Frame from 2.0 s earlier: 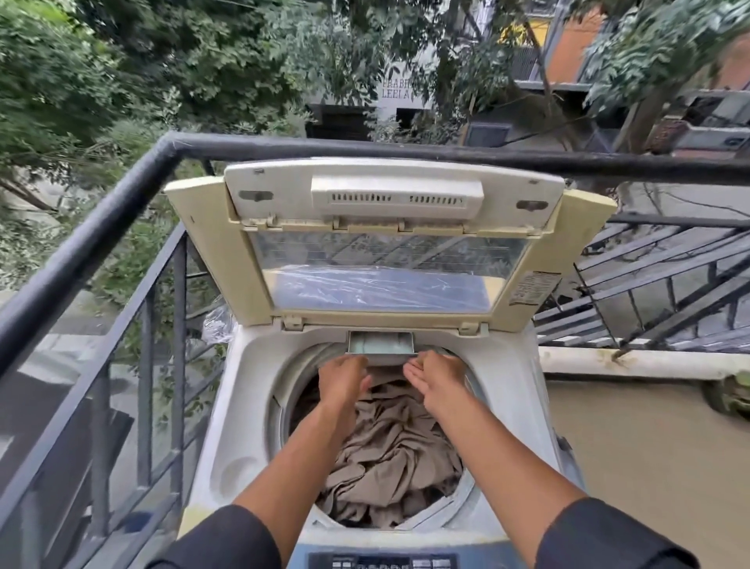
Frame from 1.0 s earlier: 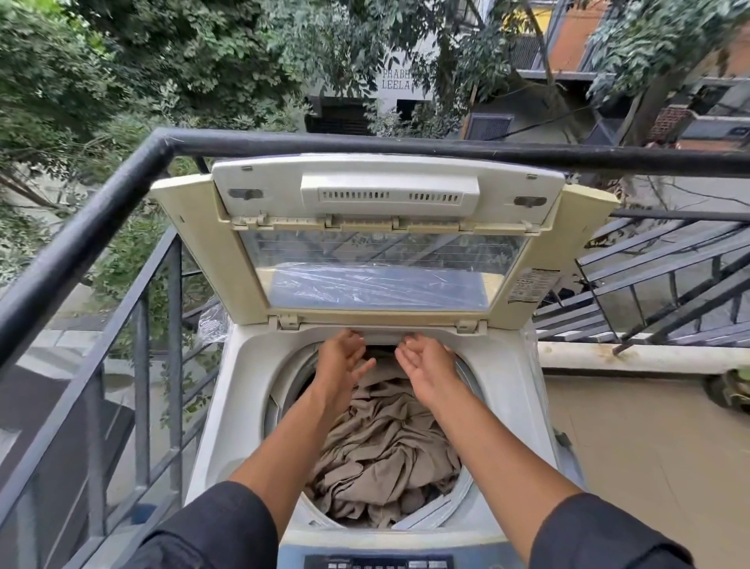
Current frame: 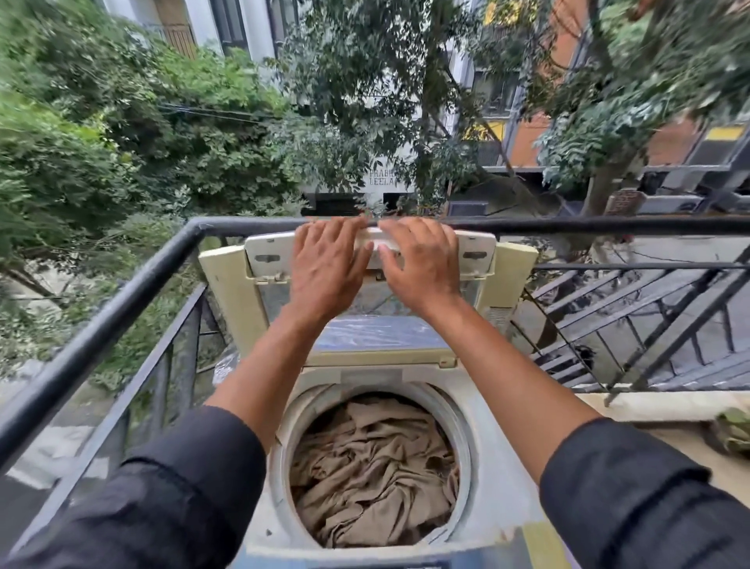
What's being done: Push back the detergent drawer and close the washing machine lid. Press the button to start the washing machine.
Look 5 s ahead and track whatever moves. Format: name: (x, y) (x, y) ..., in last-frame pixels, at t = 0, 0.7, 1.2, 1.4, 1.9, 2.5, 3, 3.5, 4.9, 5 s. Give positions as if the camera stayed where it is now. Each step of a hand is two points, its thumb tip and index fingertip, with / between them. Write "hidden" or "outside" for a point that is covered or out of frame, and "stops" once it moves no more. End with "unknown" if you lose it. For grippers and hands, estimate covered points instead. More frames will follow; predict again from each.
washing machine lid with glass window: (371, 296) (371, 358) (375, 433) (376, 438) (376, 439) (372, 445) stops
left hand: (369, 240)/(361, 225) (375, 387)/(365, 366) (375, 544)/(367, 510) (369, 558)/(368, 526) (365, 548)/(366, 533) outside/(359, 531) (411, 546)/outside (395, 528)/outside (385, 509)/outside (386, 510)/(427, 568)
right hand: (384, 244)/(385, 226) (381, 386)/(399, 371) (391, 529)/(409, 526) (396, 528)/(400, 529) (396, 528)/(393, 530) outside outside outside outside outside

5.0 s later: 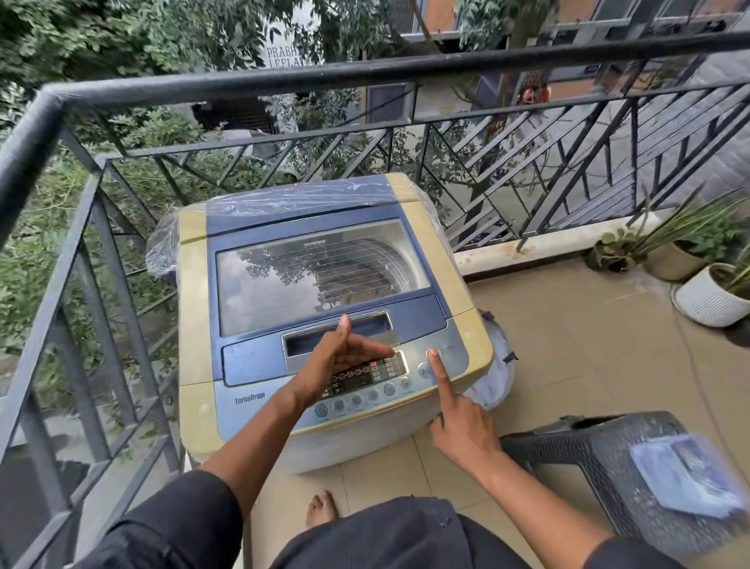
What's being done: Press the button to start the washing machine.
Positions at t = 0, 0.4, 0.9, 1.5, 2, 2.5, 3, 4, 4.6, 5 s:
left hand: (345, 318)/(385, 352) (346, 317)/(386, 353) (346, 320)/(387, 356) (340, 321)/(381, 356) (338, 316)/(376, 357) (326, 314)/(365, 358) stops
right hand: (441, 421)/(439, 353) (441, 418)/(440, 353) (442, 418)/(441, 354) (418, 425)/(409, 367) (384, 441)/(350, 396) (378, 451)/(342, 395) (380, 456)/(341, 396) (372, 456)/(341, 395) (401, 441)/(379, 384) (425, 427)/(416, 370)

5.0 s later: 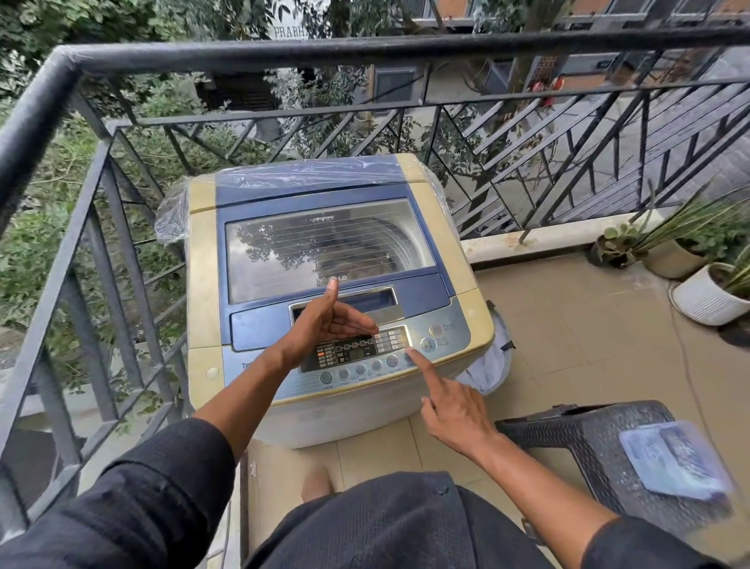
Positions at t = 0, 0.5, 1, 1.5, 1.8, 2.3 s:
right hand: (425, 398)/(419, 343) (441, 394)/(436, 339) (443, 396)/(436, 338) (438, 398)/(437, 339) stops

